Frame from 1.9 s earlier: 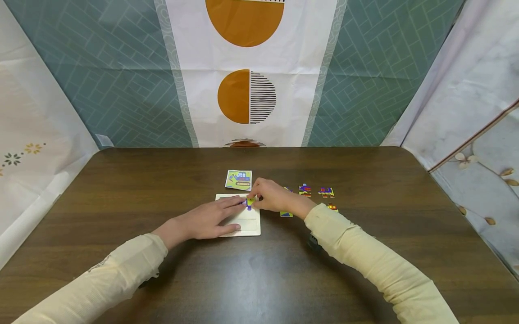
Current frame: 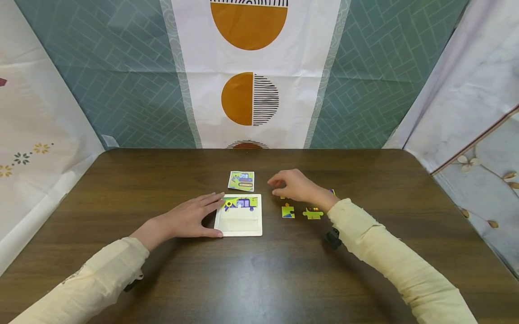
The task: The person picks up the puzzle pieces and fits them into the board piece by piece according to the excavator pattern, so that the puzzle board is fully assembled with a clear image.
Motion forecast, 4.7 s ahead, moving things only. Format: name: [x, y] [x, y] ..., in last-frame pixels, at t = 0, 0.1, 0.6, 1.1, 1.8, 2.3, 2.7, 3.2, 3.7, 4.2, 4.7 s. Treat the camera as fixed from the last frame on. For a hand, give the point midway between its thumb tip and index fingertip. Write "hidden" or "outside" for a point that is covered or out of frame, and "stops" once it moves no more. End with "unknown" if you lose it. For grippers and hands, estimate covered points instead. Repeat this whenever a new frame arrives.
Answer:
green and orange puzzle piece: [284, 197] [284, 197] [285, 193] [284, 193] [283, 193] [279, 192] [275, 194] [268, 198] [256, 202] [246, 207] [234, 211]
right hand: [269, 189] [271, 190] [281, 194] [283, 196] [282, 195] [277, 195] [273, 196] [265, 200] [255, 204] [244, 209] [234, 211]

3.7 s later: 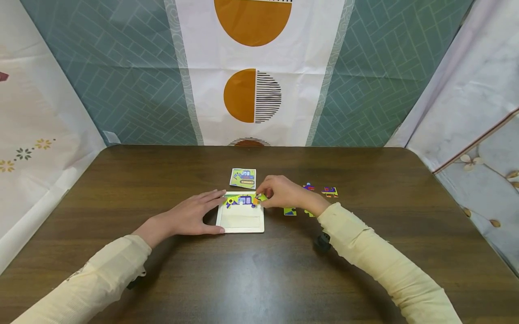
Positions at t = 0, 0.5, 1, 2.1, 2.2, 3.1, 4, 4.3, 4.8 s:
green and orange puzzle piece: [259, 199] [249, 205] [238, 207] [229, 210] stops
right hand: [256, 201] [246, 206] [236, 208] [225, 212] [225, 212] stops

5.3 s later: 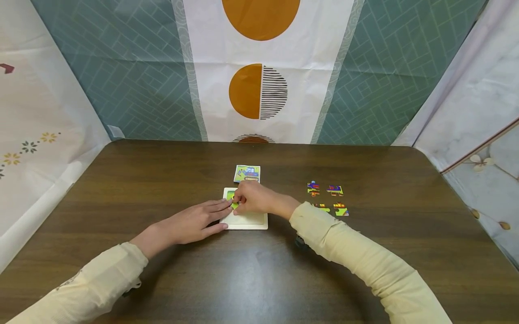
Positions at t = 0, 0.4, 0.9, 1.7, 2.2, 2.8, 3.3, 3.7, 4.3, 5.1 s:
right hand: [233, 209] [233, 209] [233, 208] [233, 208] [233, 208] [244, 194] [268, 188] [284, 183] [308, 183] [313, 189]

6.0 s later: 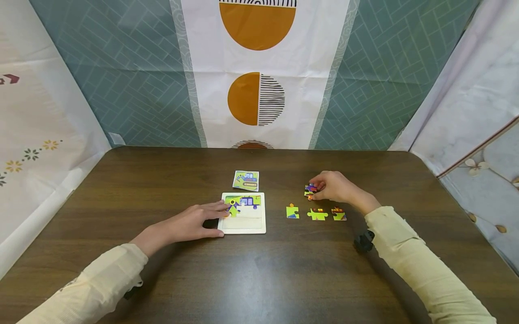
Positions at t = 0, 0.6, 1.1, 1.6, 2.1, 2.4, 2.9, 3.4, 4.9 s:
purple and red puzzle piece with orange tab: [311, 191] [307, 191] [299, 192] [293, 193] [283, 196] [276, 197] [267, 200] [258, 204] [243, 211]
right hand: [310, 191] [306, 191] [298, 192] [292, 194] [282, 196] [275, 198] [264, 201] [255, 207] [240, 211]

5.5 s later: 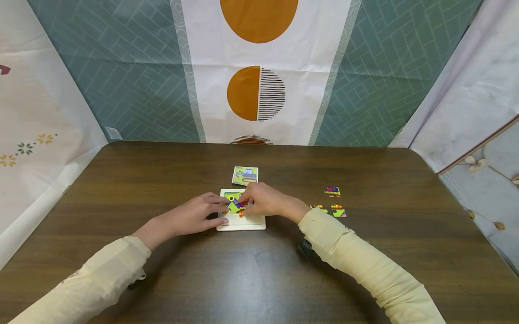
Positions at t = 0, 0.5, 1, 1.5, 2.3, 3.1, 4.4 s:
left hand: [225, 219] [233, 221] [234, 221] [237, 221] unknown
right hand: [238, 208] [238, 209] [240, 208] [242, 208] [242, 207] [245, 198] [293, 170]

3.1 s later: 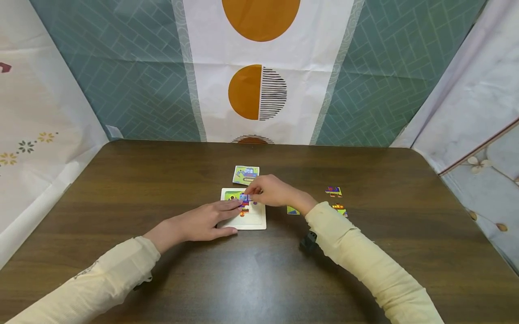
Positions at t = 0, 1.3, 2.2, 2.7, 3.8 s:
right hand: [246, 198] [294, 170] [334, 184] [336, 191] [336, 192]

